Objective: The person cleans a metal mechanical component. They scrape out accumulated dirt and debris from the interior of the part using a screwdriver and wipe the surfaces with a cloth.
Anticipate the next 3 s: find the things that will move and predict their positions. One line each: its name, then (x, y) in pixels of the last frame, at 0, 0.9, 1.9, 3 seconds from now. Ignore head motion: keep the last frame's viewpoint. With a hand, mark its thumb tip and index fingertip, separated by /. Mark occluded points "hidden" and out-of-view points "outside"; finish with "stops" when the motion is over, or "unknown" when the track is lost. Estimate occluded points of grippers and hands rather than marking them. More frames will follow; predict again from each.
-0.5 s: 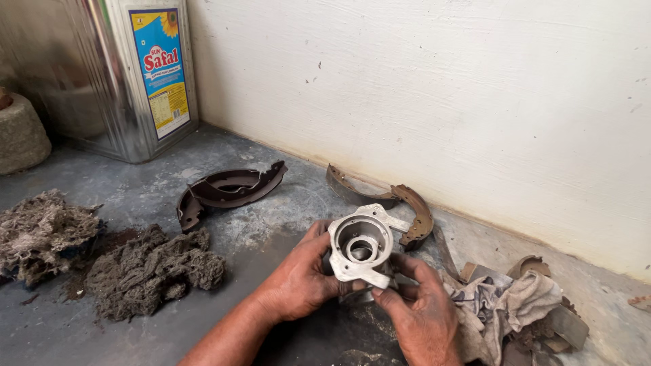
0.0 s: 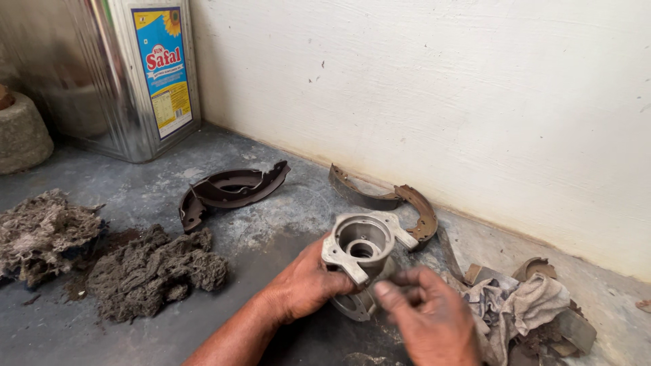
silver cast metal valve housing: (364, 260) (376, 267) (373, 260) (373, 266)
left hand: (358, 286)/(365, 236) (360, 293)/(378, 248) (371, 283)/(371, 243) (374, 291)/(369, 245)
right hand: (380, 293)/(397, 287) (394, 296)/(418, 253) (377, 294)/(399, 265) (375, 297)/(404, 244)

